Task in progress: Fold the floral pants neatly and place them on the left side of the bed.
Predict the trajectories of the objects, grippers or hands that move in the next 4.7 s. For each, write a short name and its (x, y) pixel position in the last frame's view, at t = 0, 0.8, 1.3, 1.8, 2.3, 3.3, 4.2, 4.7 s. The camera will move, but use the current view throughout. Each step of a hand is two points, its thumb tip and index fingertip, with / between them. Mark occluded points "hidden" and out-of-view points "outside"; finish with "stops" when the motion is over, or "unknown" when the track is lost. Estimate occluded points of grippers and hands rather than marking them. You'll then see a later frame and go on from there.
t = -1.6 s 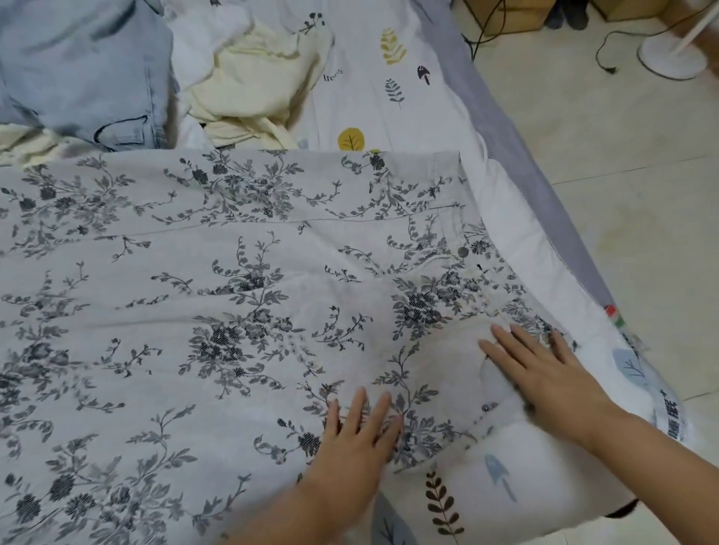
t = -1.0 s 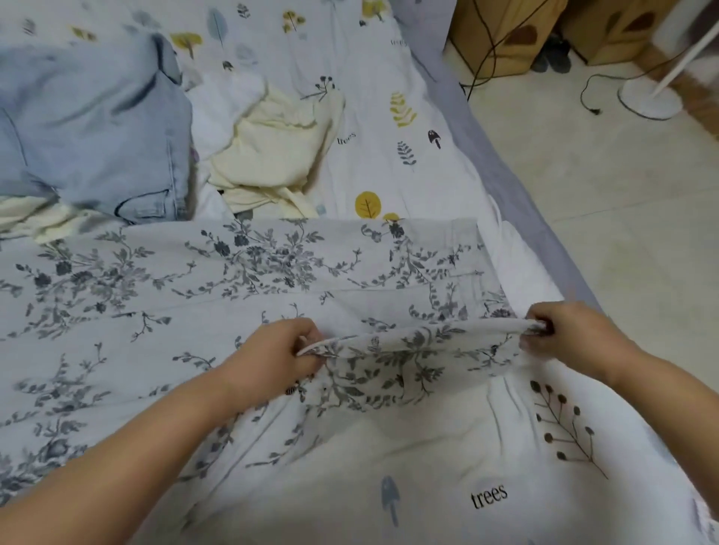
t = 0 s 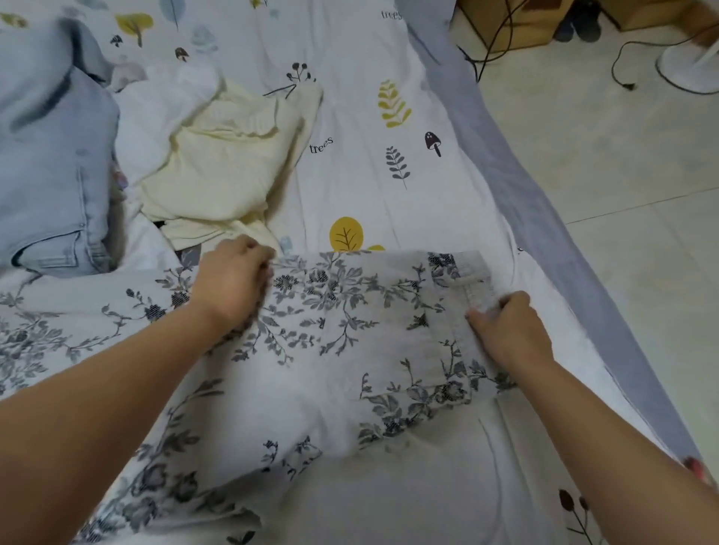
gray floral pants: (242, 371) (292, 408) (224, 407) (225, 414) (189, 418) (178, 405) (200, 407) (174, 445)
left hand: (263, 261)/(265, 250) (380, 313)/(381, 282) (340, 376)/(329, 323) (233, 410)/(232, 421) outside/(60, 516) outside outside outside
right hand: (467, 305)/(494, 305) (599, 348)/(639, 350) (480, 411)/(492, 357) (357, 437)/(347, 425) (111, 536)/(99, 490) (51, 334)/(87, 303) (118, 281)/(167, 292) (44, 311)/(93, 318)

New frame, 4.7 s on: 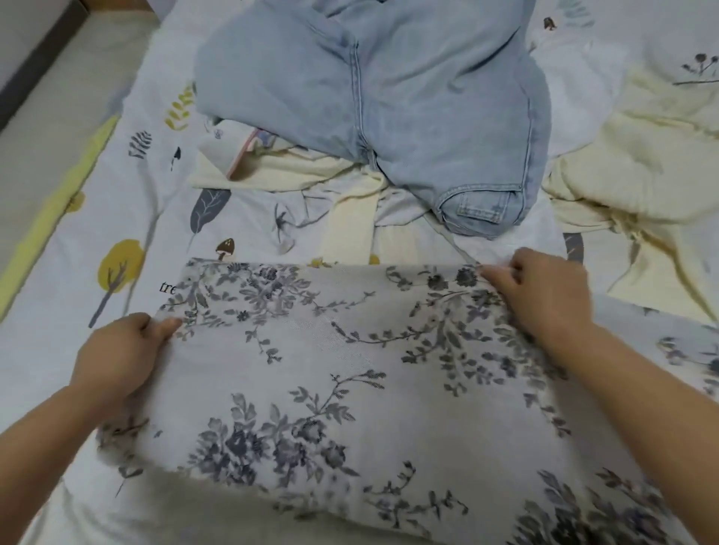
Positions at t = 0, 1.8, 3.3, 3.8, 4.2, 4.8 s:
gray floral pants: (483, 416) (518, 397) (584, 406) (594, 429) (584, 418) (576, 428)
left hand: (176, 314)/(150, 348) (136, 406)/(134, 414) (400, 447)/(365, 407) (426, 385)/(412, 383) (404, 382)/(394, 397) (404, 478)/(408, 458)
right hand: (481, 261)/(517, 281) outside/(514, 472) (591, 435)/(601, 429) (641, 393)/(647, 419) (633, 359)/(672, 328) (418, 262)/(438, 264)

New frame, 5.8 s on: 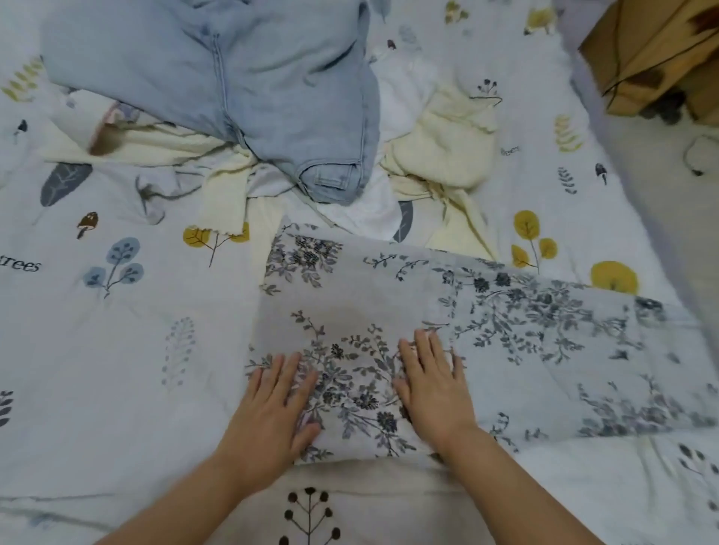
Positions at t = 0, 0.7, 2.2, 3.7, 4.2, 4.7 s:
gray floral pants: (455, 354) (417, 349) (352, 343) (362, 344) (352, 341) (303, 334)
left hand: (327, 419)/(315, 360) (430, 406)/(414, 356) (279, 317)/(252, 300) (398, 391)/(384, 335) (365, 325)/(372, 319) (297, 270)/(297, 268)
right hand: (396, 369)/(406, 332) (621, 408)/(622, 417) (442, 390)/(466, 351) (461, 412)/(458, 428) (387, 394)/(413, 379) (251, 401)/(255, 389)

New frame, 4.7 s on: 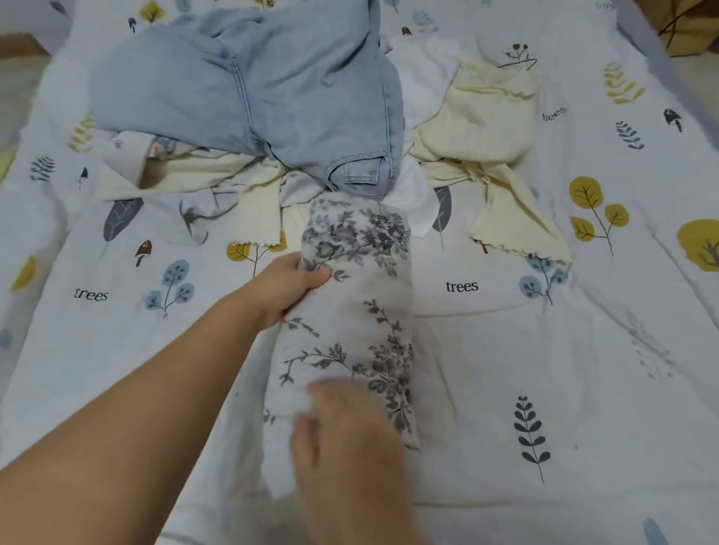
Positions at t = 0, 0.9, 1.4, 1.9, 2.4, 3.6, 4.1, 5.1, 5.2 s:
gray floral pants: (348, 337) (339, 348) (339, 348) (334, 350) (338, 360) (255, 341) outside (30, 348) (30, 348)
left hand: (334, 272)/(334, 270) (375, 224)/(369, 212) (378, 216)/(370, 219) (359, 307)/(344, 265) (290, 306)/(247, 279) (65, 412)/outside outside outside outside
right hand: (301, 409)/(305, 396) (403, 479)/(404, 428) (402, 448)/(393, 457) (334, 391)/(362, 344) (379, 359)/(410, 310) (175, 402)/(254, 221) outside outside outside

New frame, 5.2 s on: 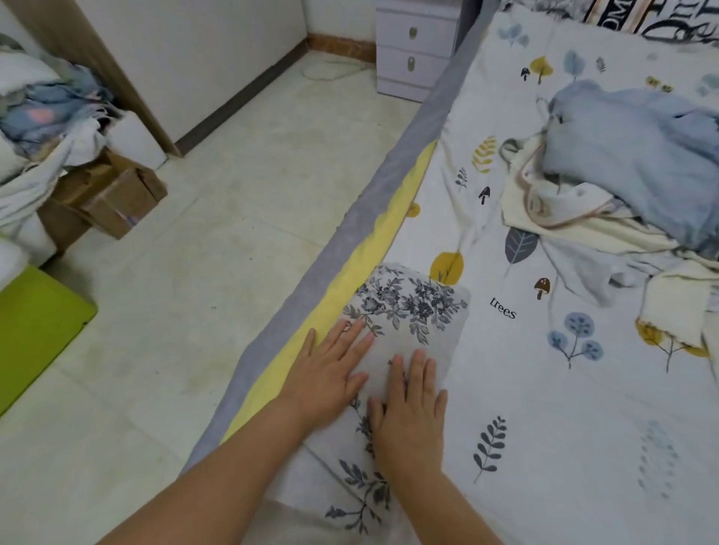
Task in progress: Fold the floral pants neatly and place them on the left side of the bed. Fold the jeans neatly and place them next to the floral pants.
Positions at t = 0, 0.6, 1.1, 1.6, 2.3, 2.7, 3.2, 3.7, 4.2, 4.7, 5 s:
light blue jeans: (646, 157) (646, 157) (646, 157) (646, 157) (646, 157) (646, 157) (687, 207) outside outside outside outside
left hand: (367, 365)/(373, 324) (374, 359)/(376, 343) (605, 399)/(577, 406) outside outside outside outside outside unknown
right hand: (372, 387)/(403, 347) (413, 389)/(415, 375) (671, 521)/(624, 457) outside outside outside outside outside unknown

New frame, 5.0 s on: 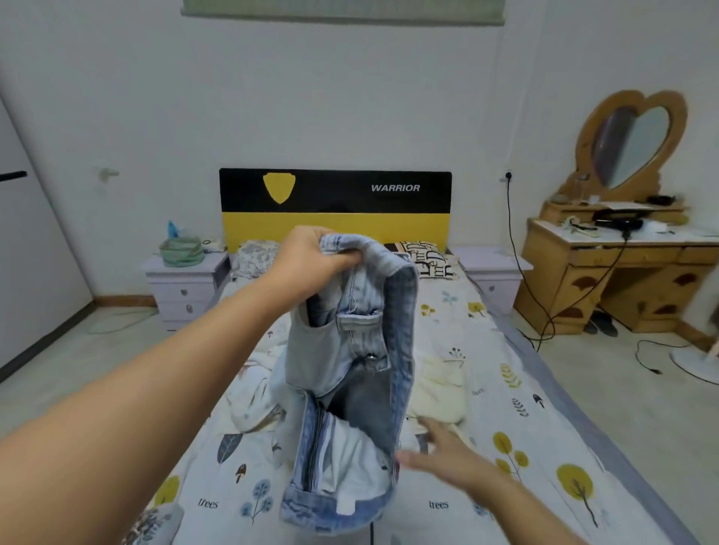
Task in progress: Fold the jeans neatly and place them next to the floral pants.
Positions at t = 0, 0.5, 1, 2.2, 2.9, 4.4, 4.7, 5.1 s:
light blue jeans: (343, 388) (315, 374) (337, 421) (501, 450) outside outside outside outside
left hand: (359, 254)/(346, 264) (239, 269)/(234, 277) (256, 325)/(238, 328) (394, 202)/(406, 210) (535, 397)/(543, 392) (626, 518)/(626, 524) outside (606, 533)/(601, 528)
right hand: (388, 448)/(415, 418) (428, 407)/(424, 402) (444, 372)/(456, 383) outside outside (646, 534)/(649, 534) (612, 536)/(631, 539) (635, 511)/(649, 522)

